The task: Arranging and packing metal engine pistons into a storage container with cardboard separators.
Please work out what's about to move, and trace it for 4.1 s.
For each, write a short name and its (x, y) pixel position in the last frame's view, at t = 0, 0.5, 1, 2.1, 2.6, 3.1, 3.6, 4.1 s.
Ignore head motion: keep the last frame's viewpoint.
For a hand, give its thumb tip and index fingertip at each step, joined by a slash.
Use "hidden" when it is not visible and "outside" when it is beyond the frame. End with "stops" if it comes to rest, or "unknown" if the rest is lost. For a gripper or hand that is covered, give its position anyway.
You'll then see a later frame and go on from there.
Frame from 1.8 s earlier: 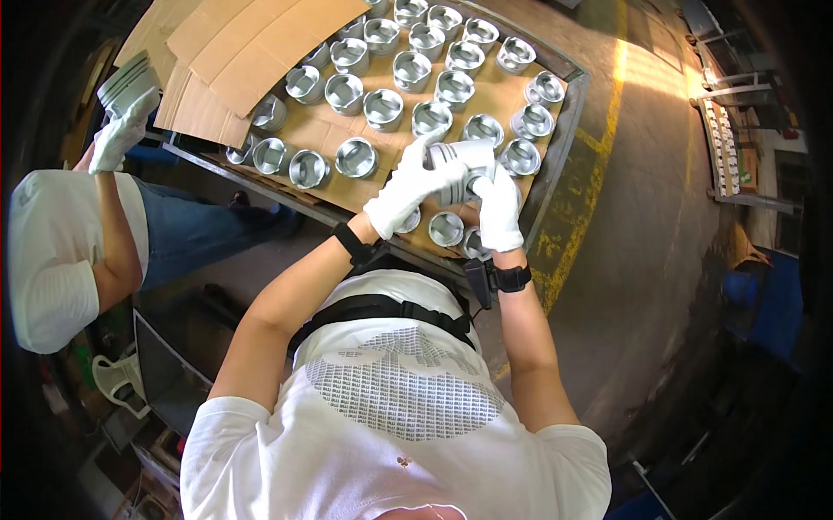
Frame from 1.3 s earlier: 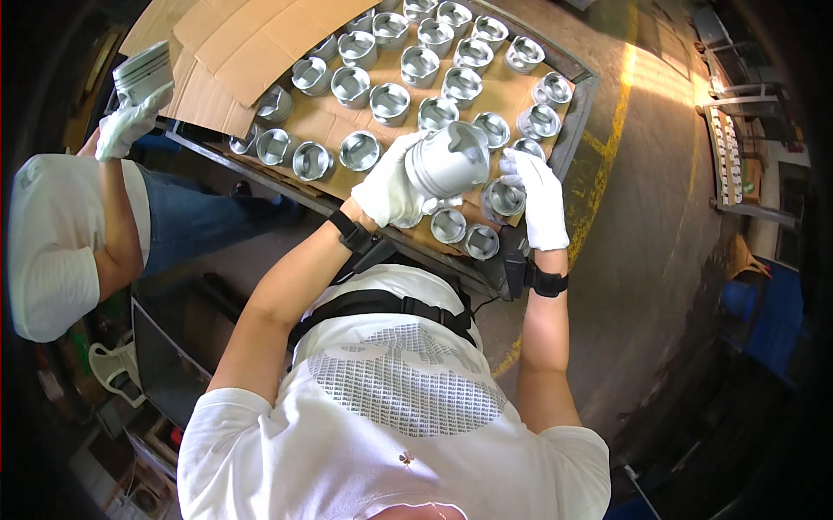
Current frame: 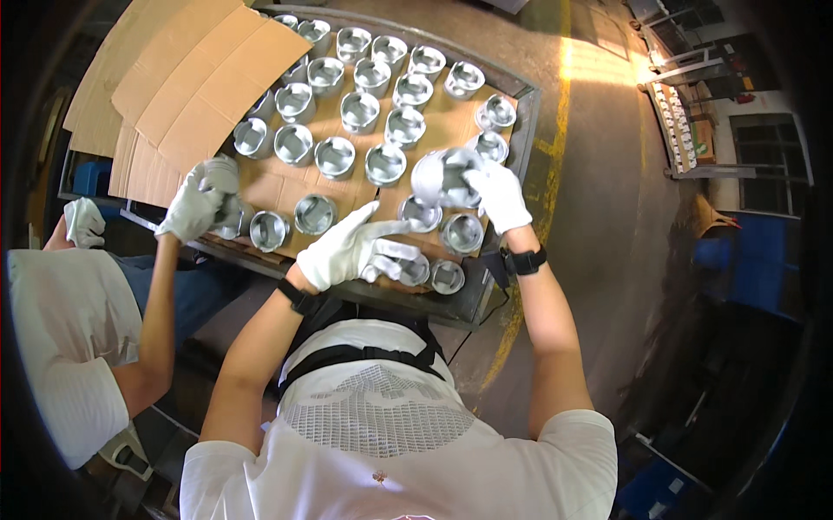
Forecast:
silver metal piston: (446, 177) (454, 126) stops
silver metal piston: (463, 79) (463, 79) (463, 79) (464, 136) (398, 174) (395, 205) (408, 214) (399, 225)
left hand: (373, 204)/(410, 231) (330, 253)/(349, 259) (330, 243)/(341, 251) (347, 235)/(360, 237) (382, 209)/(387, 185) (366, 175)/(401, 174) (385, 189)/(402, 189) (376, 194)/(403, 201)
right hand: (467, 177)/(469, 175) (463, 138)/(466, 141) (467, 105)/(468, 105) (492, 123)/(477, 114) (422, 138)/(408, 141) (414, 214)/(410, 200) (423, 223)/(419, 211) (419, 228)/(420, 220)

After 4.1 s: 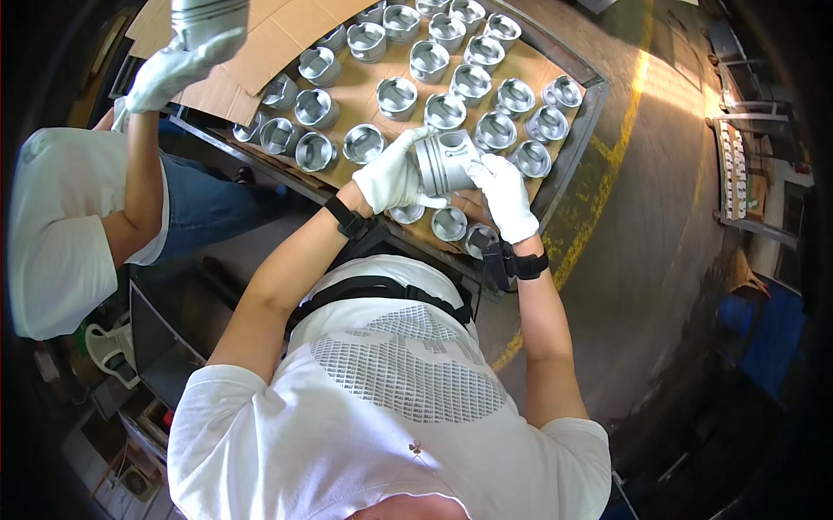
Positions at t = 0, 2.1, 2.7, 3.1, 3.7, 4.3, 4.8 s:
silver metal piston: (446, 162) (429, 180) (512, 93) (537, 85) (530, 66) stops
left hand: (430, 130)/(455, 146) (432, 218)/(452, 194) (411, 139)/(434, 176) (354, 157)/(376, 178) (364, 154)/(381, 169) (374, 188)/(387, 198) (370, 182)/(389, 190)
right hand: (466, 174)/(468, 168) (441, 186)/(432, 159) (533, 107)/(529, 100) (543, 92)/(540, 98) (543, 132)/(539, 132) (505, 207)/(509, 208) (543, 198)/(525, 180)

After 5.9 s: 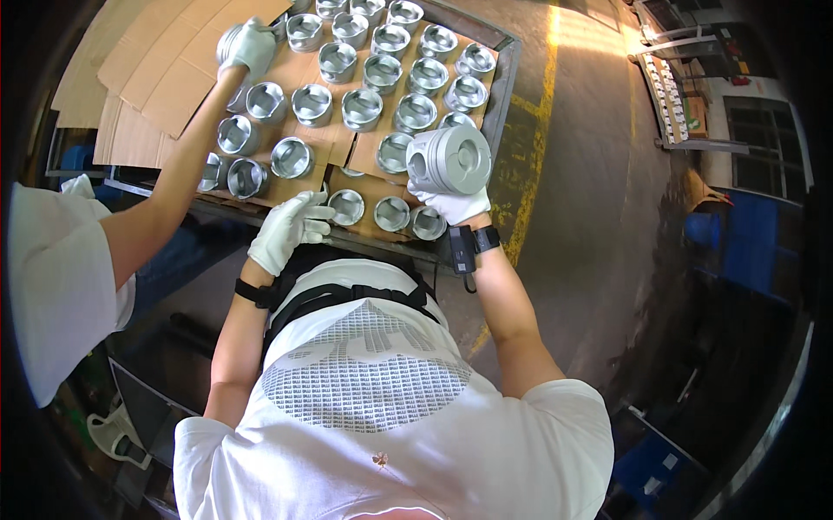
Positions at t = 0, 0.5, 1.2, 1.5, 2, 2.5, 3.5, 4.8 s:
silver metal piston: (362, 108) (362, 108) (362, 108) (362, 108) (368, 113) (369, 117) (376, 143) (338, 158)
left hand: (308, 193)/(328, 198) (302, 195)/(322, 198) (292, 195)/(312, 199) (291, 194)/(310, 198) (266, 194)/(285, 197) (286, 160)/(305, 171) (344, 125)/(383, 128) (319, 147)/(337, 139)
right hand: (444, 165)/(432, 144) (464, 144)/(442, 139) (442, 198)/(453, 188) (441, 190)/(449, 185) (356, 121)/(366, 122) (401, 98)/(386, 100) (410, 119)/(393, 127) (385, 123)/(382, 133)

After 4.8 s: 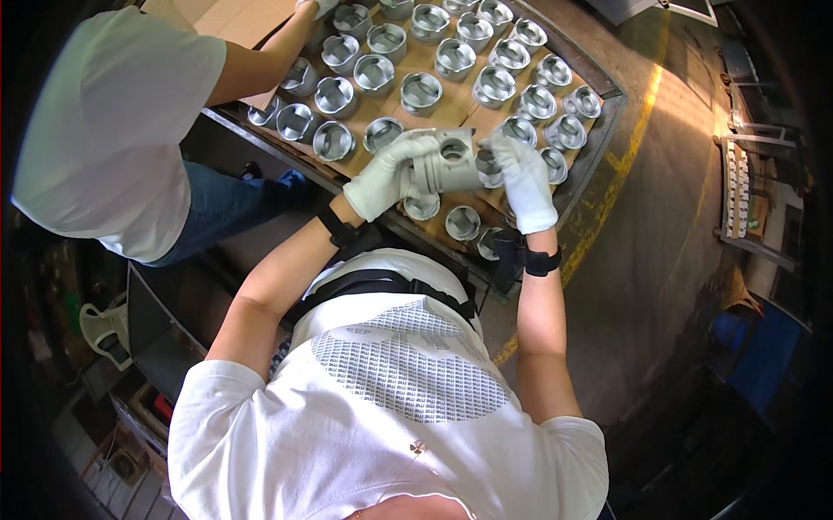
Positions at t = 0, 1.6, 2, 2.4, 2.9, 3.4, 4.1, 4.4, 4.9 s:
silver metal piston: (444, 160) (446, 131) stops
silver metal piston: (493, 86) (493, 86) (493, 86) (488, 92) (487, 130) (453, 151) (455, 156) (454, 154) (431, 145)
left hand: (426, 142)/(442, 138) (359, 165)/(377, 167) (345, 155)/(363, 157) (341, 151)/(357, 154) (414, 134)/(429, 140) (438, 128)/(471, 158) (430, 126)/(464, 146) (445, 138)/(442, 122) (412, 117)/(448, 134)
right hand: (496, 142)/(487, 148) (459, 125)/(460, 127) (471, 109)/(482, 107) (493, 101)/(496, 103) (508, 131)/(493, 120) (481, 156)/(469, 137) (472, 170)/(467, 144) (464, 165)/(458, 146) (519, 141)/(509, 128)

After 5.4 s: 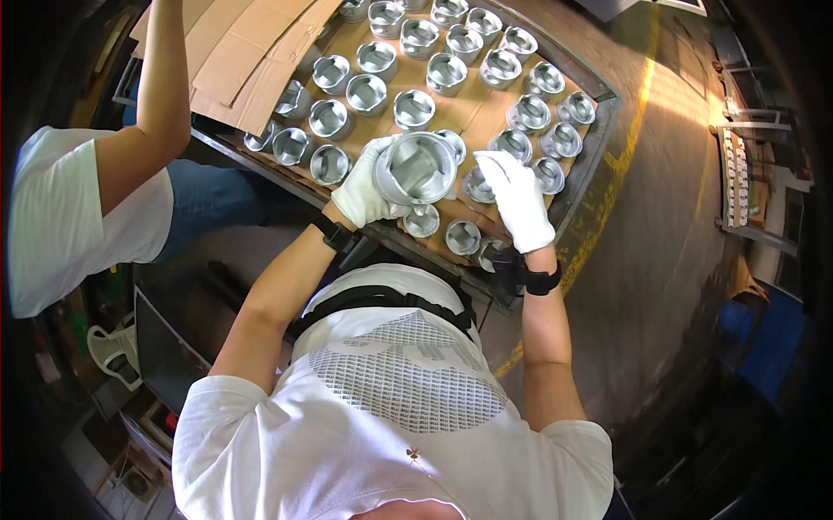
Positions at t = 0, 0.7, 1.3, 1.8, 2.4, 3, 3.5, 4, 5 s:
silver metal piston: (416, 169) (445, 168) (472, 116) stops
silver metal piston: (500, 68) (500, 68) (500, 68) (504, 74) (513, 106) (461, 170) (451, 191) (446, 192) (413, 166)
left hand: (388, 136)/(427, 146) (420, 143)/(451, 160) (369, 161)/(393, 175) (357, 160)/(381, 171) (391, 150)/(415, 158) (430, 144)/(466, 154) (420, 159)/(444, 163) (420, 159)/(449, 170) (407, 167)/(426, 146)
right hand: (488, 175)/(481, 157) (464, 166)/(462, 155) (488, 125)/(490, 128) (505, 80)/(509, 80) (518, 114)/(517, 100) (487, 173)/(475, 161) (474, 204)/(467, 183) (455, 205)/(453, 185) (484, 163)/(475, 154)

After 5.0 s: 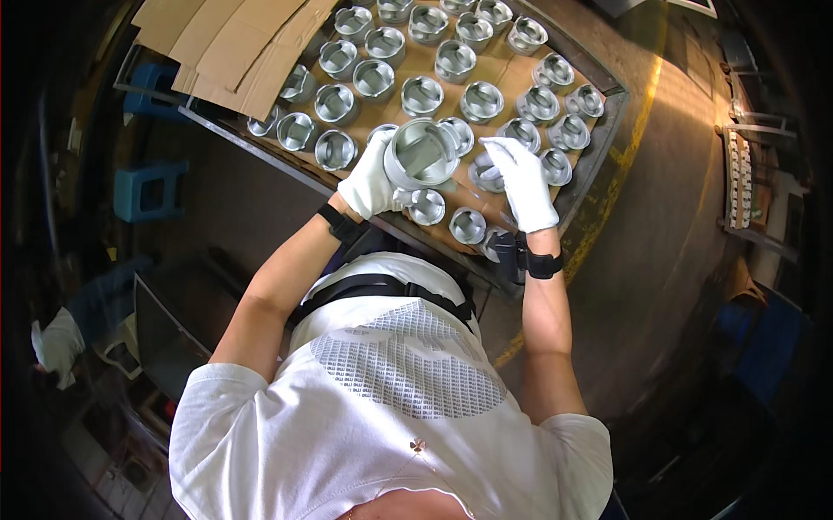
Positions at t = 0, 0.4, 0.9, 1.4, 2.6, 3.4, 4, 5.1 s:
silver metal piston: (422, 155) (435, 153) (514, 66) (504, 67) stops
silver metal piston: (526, 35) (526, 35) (526, 35) (526, 35) (517, 119) (474, 184) (417, 216) (453, 263)
left hand: (416, 155)/(435, 135) (416, 121)/(438, 125) (366, 126)/(396, 134) (355, 131)/(379, 140) (447, 121)/(470, 138) (473, 202)/(493, 179) (419, 182)/(451, 187) (451, 229)/(461, 242)
right hand: (493, 153)/(485, 144) (449, 163)/(454, 154) (529, 65)/(530, 65) (519, 61)/(522, 62) (521, 129)/(518, 114) (509, 173)/(495, 152) (440, 218)/(445, 206) (472, 245)/(477, 237)

